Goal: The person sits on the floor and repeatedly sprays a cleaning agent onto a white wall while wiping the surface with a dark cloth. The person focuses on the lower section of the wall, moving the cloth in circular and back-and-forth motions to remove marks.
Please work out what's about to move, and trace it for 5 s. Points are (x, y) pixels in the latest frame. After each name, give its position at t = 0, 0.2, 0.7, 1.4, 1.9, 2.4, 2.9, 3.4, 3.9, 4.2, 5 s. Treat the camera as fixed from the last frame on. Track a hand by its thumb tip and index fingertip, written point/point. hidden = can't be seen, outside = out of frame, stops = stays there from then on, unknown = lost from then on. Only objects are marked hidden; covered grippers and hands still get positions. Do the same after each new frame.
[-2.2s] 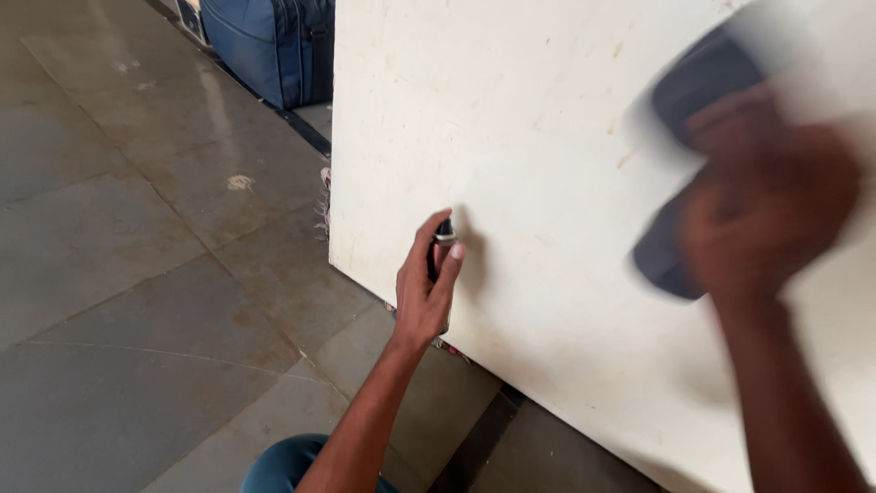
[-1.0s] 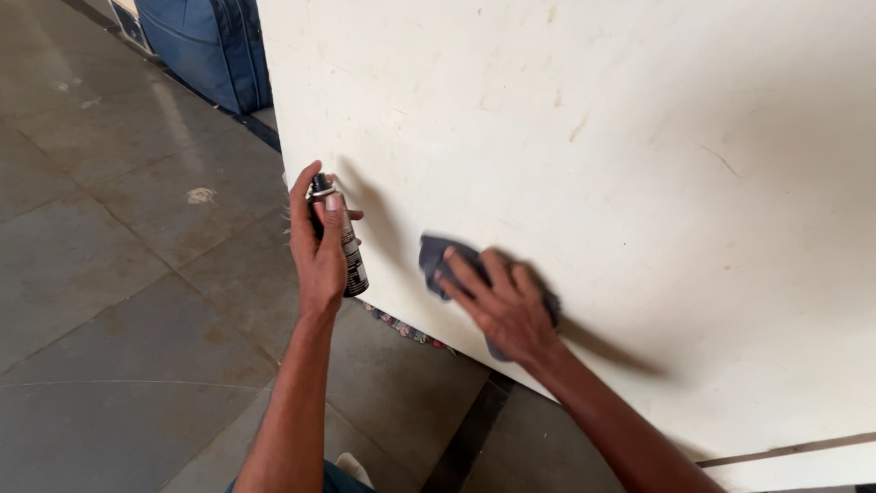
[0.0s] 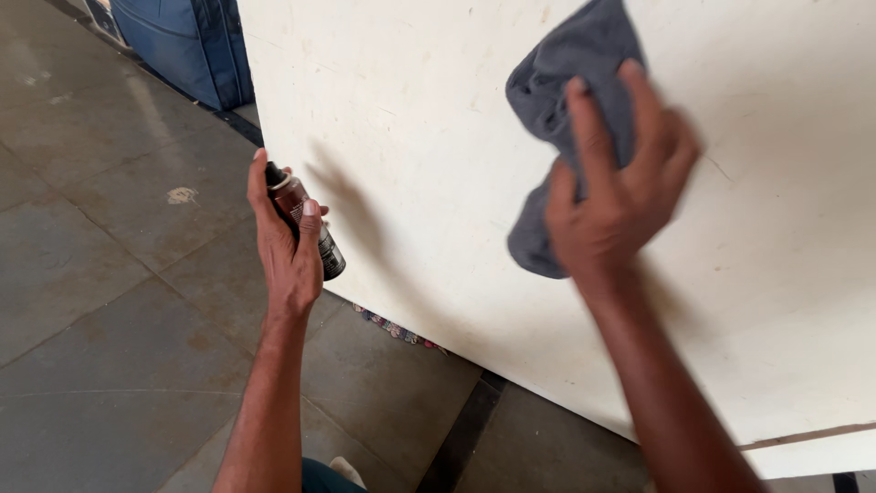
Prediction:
brown aerosol spray can: (307, 225) (320, 229) (310, 236) (287, 232) (268, 240) (255, 254) (257, 247) (276, 235) (289, 224) (296, 230) (386, 274)
dark grey cloth: (568, 130) (443, 273) (509, 89) (476, 105) (357, 185) (334, 210) (312, 200) (390, 287) (356, 272) (391, 303) (433, 395)
left hand: (313, 200)/(260, 158) (333, 205)/(291, 156) (325, 242)/(288, 166) (305, 243)/(257, 167) (297, 240)/(236, 177) (278, 237)/(208, 187) (279, 231)/(210, 178) (297, 228)/(249, 162) (311, 220)/(262, 157) (314, 230)/(270, 163) (396, 281)/(379, 208)
right hand: (562, 162)/(552, 116) (457, 270)/(424, 242) (524, 95)/(496, 42) (478, 110)/(447, 69) (353, 182)/(320, 163) (333, 201)/(293, 189) (310, 204)/(289, 189) (339, 297)/(340, 262) (285, 287)/(275, 261) (341, 314)/(326, 296) (445, 405)/(418, 378)

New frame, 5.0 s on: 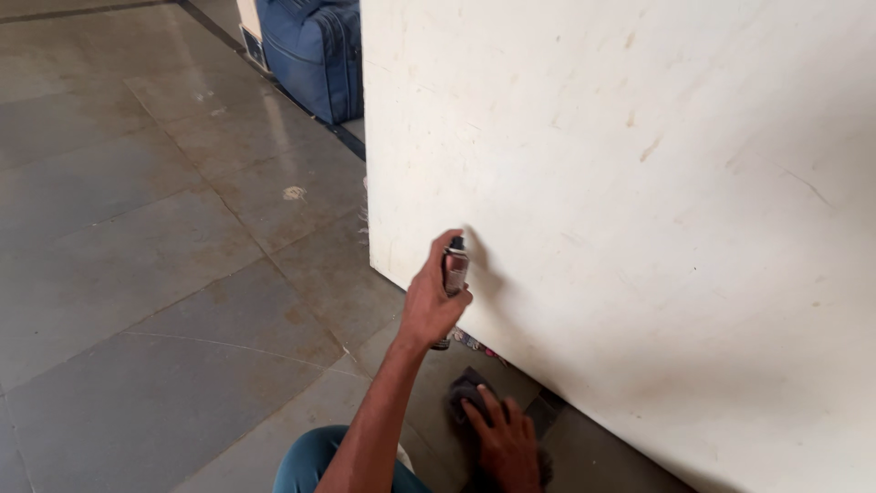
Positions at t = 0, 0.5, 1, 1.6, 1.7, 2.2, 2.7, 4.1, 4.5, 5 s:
brown aerosol spray can: (453, 288) (460, 283) (472, 283) (520, 297) (530, 302) (544, 319) (572, 337) (556, 353) (555, 329) (563, 329)
dark grey cloth: (482, 411) (751, 206) (613, 303) (739, 382) (793, 398) (819, 408) (645, 390) (658, 395) (725, 408) (823, 360)
left hand: (461, 295)/(454, 229) (467, 296)/(460, 227) (481, 300)/(482, 233) (526, 309)/(538, 252) (531, 313)/(546, 259) (542, 335)/(562, 279) (568, 345)/(595, 298) (574, 355)/(568, 291) (556, 338)/(569, 282) (558, 347)/(576, 286)
right hand: (492, 423)/(469, 392) (726, 248)/(734, 212) (631, 324)/(616, 305) (733, 404)/(745, 390) (765, 414)/(791, 398) (788, 414)/(822, 404) (650, 407)/(648, 391) (668, 410)/(668, 398) (735, 425)/(742, 403) (806, 384)/(829, 359)

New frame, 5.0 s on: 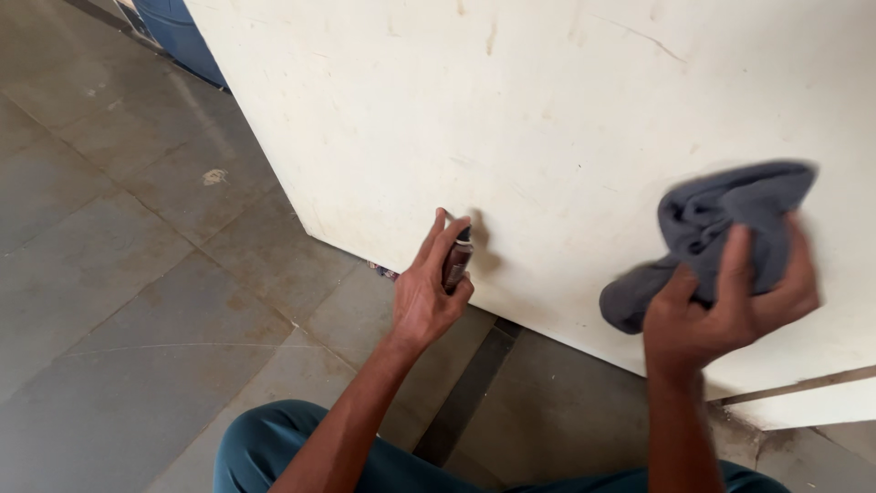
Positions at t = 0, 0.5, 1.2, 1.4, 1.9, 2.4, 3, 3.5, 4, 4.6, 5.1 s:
brown aerosol spray can: (457, 264) (458, 268) (403, 243) (391, 244) (376, 237) (372, 240) (523, 330) (529, 332) (535, 331) (488, 285) (418, 262)
dark grey cloth: (705, 240) (594, 218) (572, 207) (499, 191) (520, 159) (500, 331) (575, 334) (576, 327) (853, 372) (841, 272) (569, 311)
left hand: (458, 284)/(459, 217) (455, 294)/(462, 223) (411, 259)/(397, 191) (404, 256)/(386, 191) (391, 249)/(364, 184) (388, 251)/(358, 191) (513, 352)/(544, 297) (515, 357)/(550, 309) (522, 351)/(555, 300) (484, 305)/(498, 248) (425, 267)/(421, 208)
right hand: (696, 267)/(705, 237) (612, 240)/(603, 207) (590, 227)/(579, 195) (523, 213)/(504, 179) (531, 183)/(515, 158) (504, 346)/(480, 318) (592, 344)/(596, 325) (589, 345)/(588, 336) (842, 370)/outside (809, 280)/outside (534, 307)/(509, 287)

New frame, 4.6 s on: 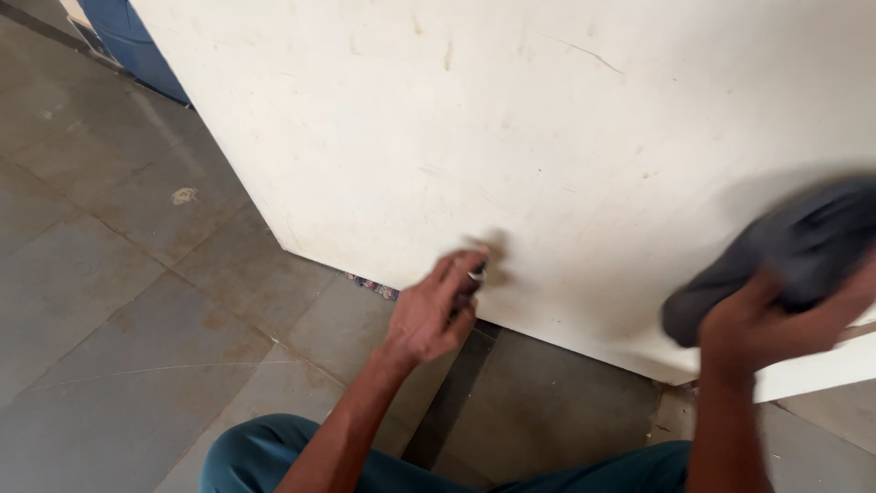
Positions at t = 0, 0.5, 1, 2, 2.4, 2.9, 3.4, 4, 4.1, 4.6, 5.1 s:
brown aerosol spray can: (469, 285) (402, 265) (325, 247) (307, 257) (301, 249) (329, 250) (417, 318) (492, 378) (489, 374) (453, 333) (452, 333)
dark grey cloth: (780, 257) (546, 306) (493, 232) (451, 286) (412, 186) (510, 354) (533, 348) (538, 360) (537, 362) (686, 244) (534, 333)
left hand: (466, 304)/(477, 250) (408, 270)/(403, 213) (344, 240)/(297, 189) (319, 238)/(276, 196) (318, 236)/(273, 190) (350, 242)/(311, 187) (438, 312)/(413, 253) (510, 395)/(518, 324) (509, 390)/(514, 319) (479, 344)/(468, 275) (476, 339)/(462, 273)
right hand: (754, 266)/(834, 240) (514, 304)/(489, 287) (476, 222)/(462, 194) (426, 279)/(387, 270) (394, 174)/(344, 162) (517, 370)/(490, 335) (535, 352)/(565, 319) (577, 339)/(541, 330) (575, 338)/(540, 331) (660, 278)/(719, 257) (551, 339)/(539, 307)

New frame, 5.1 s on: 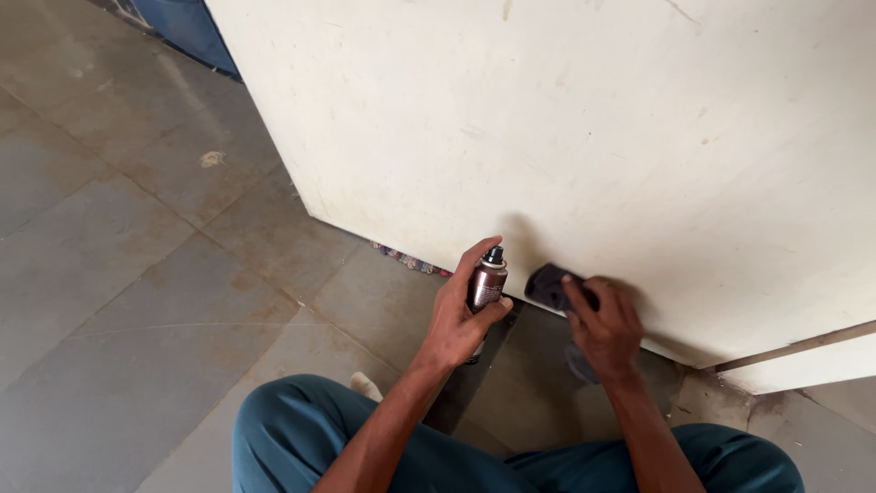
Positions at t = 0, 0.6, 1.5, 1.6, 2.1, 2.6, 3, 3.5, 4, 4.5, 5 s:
brown aerosol spray can: (485, 297) (507, 309) (512, 316) (516, 314) (532, 330) (544, 340) (541, 344) (541, 341) (543, 336) (522, 325) (515, 331)
dark grey cloth: (564, 304) (572, 292) (575, 295) (630, 298) (661, 330) (613, 337) (721, 359) (599, 343) (581, 327) (556, 302) (545, 328)
left hand: (509, 305)/(498, 237) (527, 319)/(525, 256) (529, 332)/(536, 269) (533, 332)/(539, 270) (547, 347)/(557, 285) (555, 356)/(569, 296) (558, 357)/(568, 297) (559, 354)/(568, 295) (559, 350)/(568, 290) (544, 332)/(542, 273) (538, 331)/(528, 267)
right hand: (580, 312)/(571, 277) (586, 292)/(580, 261) (590, 297)/(599, 267) (643, 291)/(674, 271) (663, 311)/(703, 326) (638, 318)/(664, 323) (773, 351)/(781, 357) (654, 322)/(658, 323) (621, 311)/(620, 316) (559, 326)/(576, 298) (557, 319)/(561, 293)

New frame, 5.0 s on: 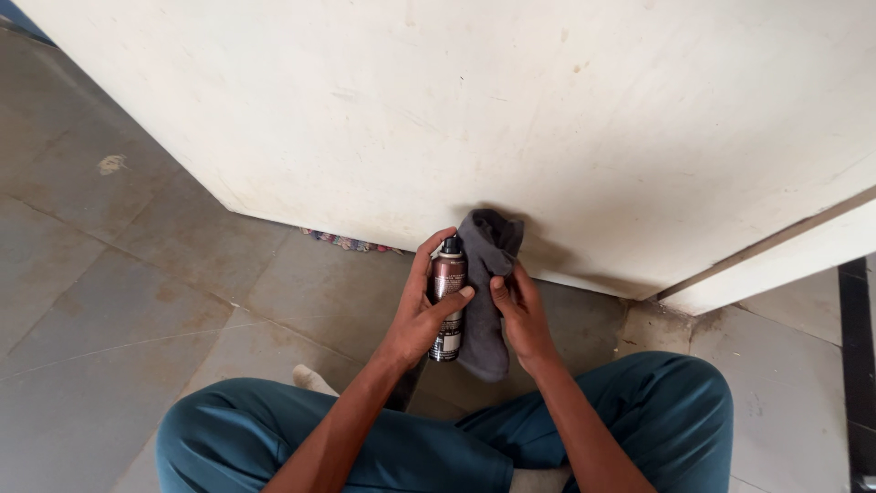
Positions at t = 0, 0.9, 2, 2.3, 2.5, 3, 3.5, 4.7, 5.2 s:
brown aerosol spray can: (448, 297) (450, 288) (393, 261) (372, 254) (361, 237) (271, 200) (261, 219) (241, 220) (232, 222)
dark grey cloth: (486, 288) (479, 294) (520, 219) (610, 67) (483, 236) outside (444, 218) (376, 167) outside
left hand: (470, 293)/(454, 228) (470, 295)/(452, 234) (420, 242)/(383, 187) (398, 237)/(361, 178) (382, 245)/(344, 171) (299, 204)/(242, 128) (250, 197)/(231, 127) (254, 200)/(218, 150) (240, 198)/(207, 147)
right hand: (495, 277)/(498, 250) (496, 289)/(503, 248) (525, 227)/(552, 190) (592, 106)/(644, 56) (462, 224)/(430, 205) outside (417, 213)/(377, 190) (351, 153)/(346, 136) outside

